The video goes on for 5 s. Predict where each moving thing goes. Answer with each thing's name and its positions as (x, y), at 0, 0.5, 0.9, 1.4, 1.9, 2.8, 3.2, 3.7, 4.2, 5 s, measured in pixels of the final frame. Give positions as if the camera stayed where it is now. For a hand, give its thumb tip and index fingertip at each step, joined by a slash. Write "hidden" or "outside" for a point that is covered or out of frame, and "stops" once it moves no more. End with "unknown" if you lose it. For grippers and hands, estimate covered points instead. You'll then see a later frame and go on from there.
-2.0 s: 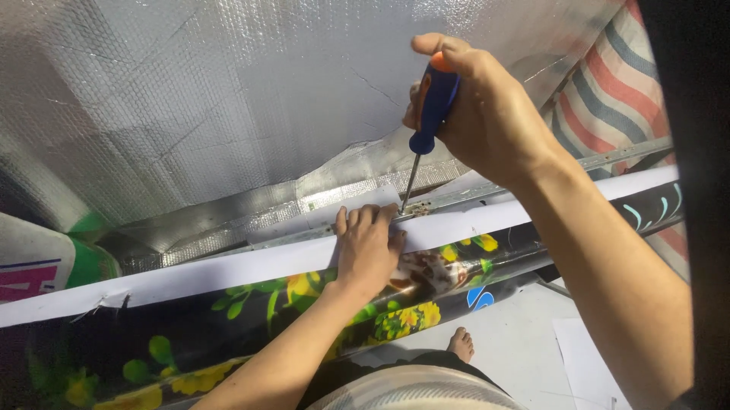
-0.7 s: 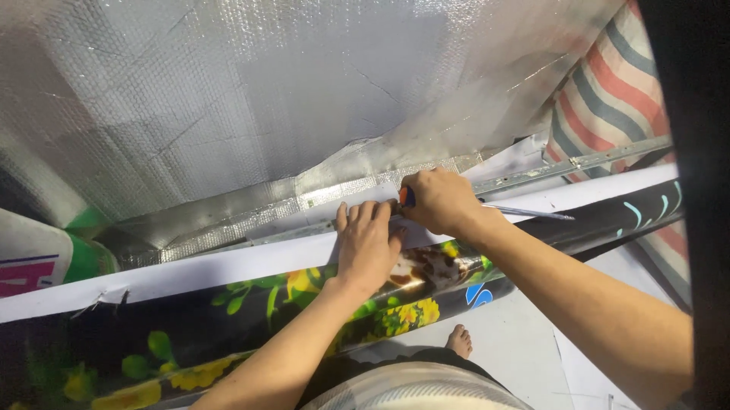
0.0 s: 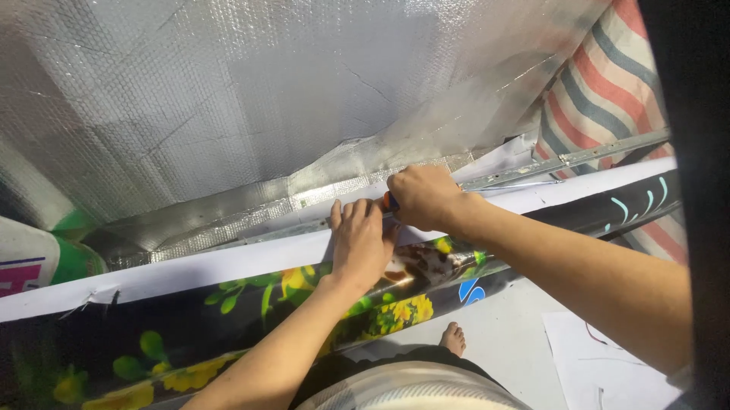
blue and orange screwdriver: (439, 196) (436, 197) (439, 198) (430, 205) (431, 174) (438, 192) (433, 189) (433, 203) (433, 192) (436, 184)
left hand: (394, 232)/(382, 213) (392, 236)/(368, 184) (396, 233)/(372, 190) (396, 231)/(371, 191) (393, 234)/(370, 190) (393, 233)/(373, 194) stops
right hand: (399, 210)/(404, 200) (397, 209)/(406, 200) (399, 207)/(406, 197) (396, 207)/(404, 209) (403, 206)/(400, 198) (399, 207)/(405, 195) (397, 205)/(406, 196) (401, 204)/(409, 213) (401, 208)/(387, 197) (396, 206)/(407, 197)

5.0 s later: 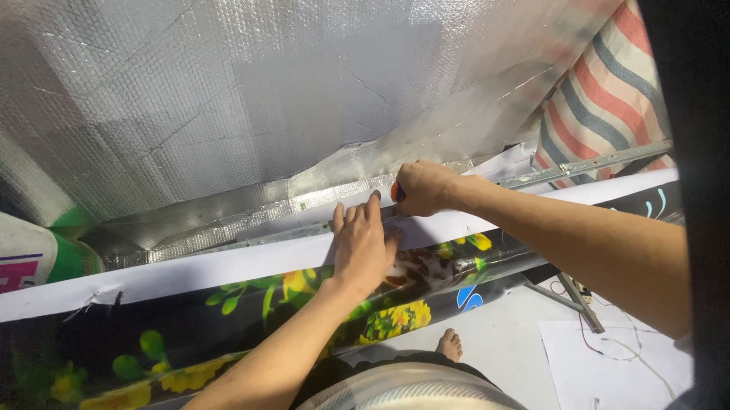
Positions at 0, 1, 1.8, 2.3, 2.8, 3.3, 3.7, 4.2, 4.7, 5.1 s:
blue and orange screwdriver: (438, 189) (443, 195) (427, 201) (428, 201) (437, 194) (443, 189) (438, 186) (438, 194) (431, 194) (429, 202)

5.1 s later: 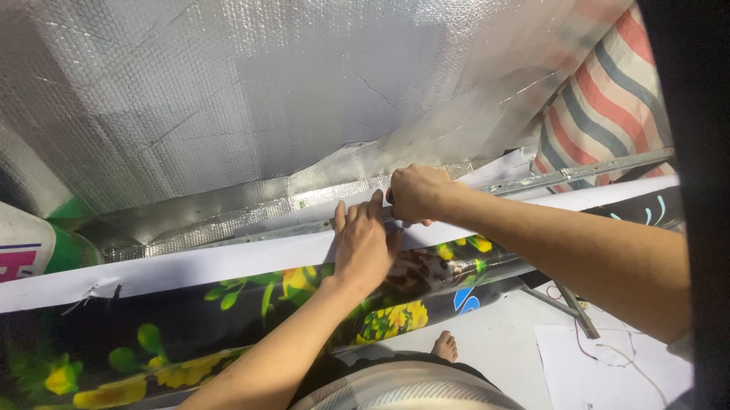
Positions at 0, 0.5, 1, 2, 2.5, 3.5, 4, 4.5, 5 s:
blue and orange screwdriver: (431, 202) (438, 196) (469, 253) (483, 255) stops
left hand: (398, 232)/(380, 196) (397, 234)/(380, 198) (397, 230)/(383, 194) (404, 204)/(399, 205) (401, 203)/(394, 200) (408, 208)/(396, 200) (404, 211)/(387, 196) (400, 209)/(401, 206) (404, 209)/(398, 212)
right hand: (402, 211)/(412, 216) (403, 210)/(411, 203) (426, 251)/(416, 210) (428, 244)/(424, 209) (427, 243)/(424, 209) stops

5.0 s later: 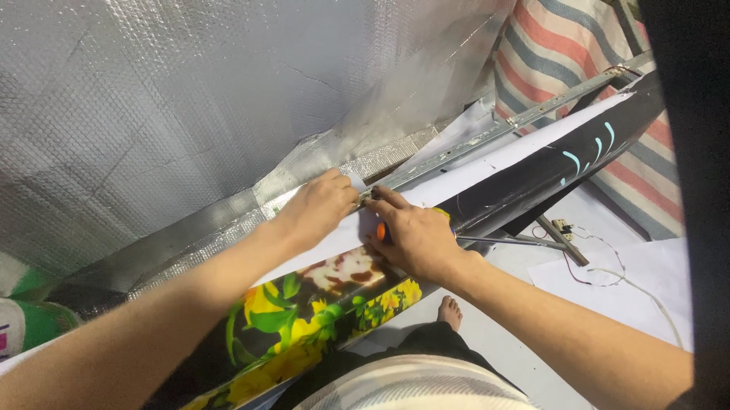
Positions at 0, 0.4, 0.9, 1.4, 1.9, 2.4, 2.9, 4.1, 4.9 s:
left hand: (353, 205)/(348, 209) (349, 202)/(346, 204) (352, 202)/(355, 192) (359, 209)/(345, 201) (352, 203)/(357, 193) (345, 204)/(341, 201) (349, 198)/(348, 197) stops

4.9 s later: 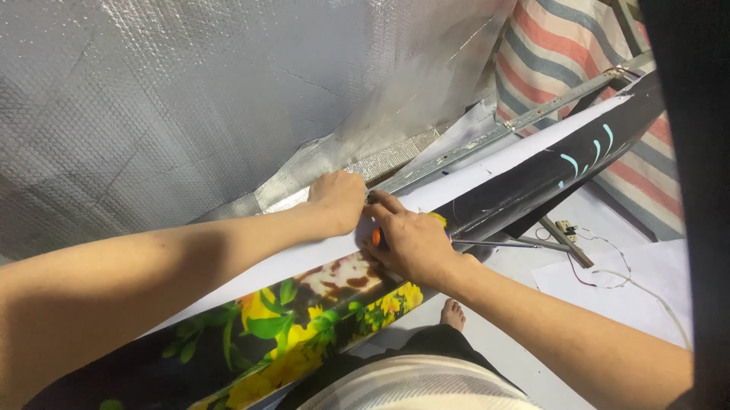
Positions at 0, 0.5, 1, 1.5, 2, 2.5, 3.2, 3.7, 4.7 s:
left hand: (352, 205)/(346, 205) (346, 202)/(357, 199) (343, 207)/(342, 208) (353, 207)/(351, 200) (350, 212)/(351, 202) (356, 209)/(350, 202) (348, 198)/(354, 201) (340, 216)/(336, 220) (359, 228)/(342, 203)

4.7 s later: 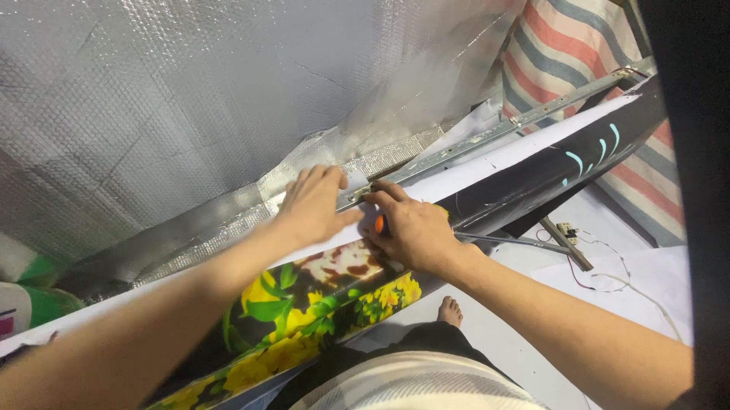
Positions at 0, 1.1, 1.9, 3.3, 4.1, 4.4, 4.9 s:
blue and orange screwdriver: (435, 232) (386, 125) (368, 135) (344, 104) (354, 118) (343, 115) (346, 117)
left hand: (361, 216)/(345, 191) (352, 239)/(350, 214) (352, 240)/(348, 213) (352, 239)/(348, 213) (353, 239)/(343, 204) stops
right hand: (373, 238)/(367, 201) (383, 35)/(396, 85) (346, 57)/(370, 104) (348, 96)/(326, 46) (329, 93)/(367, 73) (338, 96)/(330, 69) (310, 81)/(353, 84)

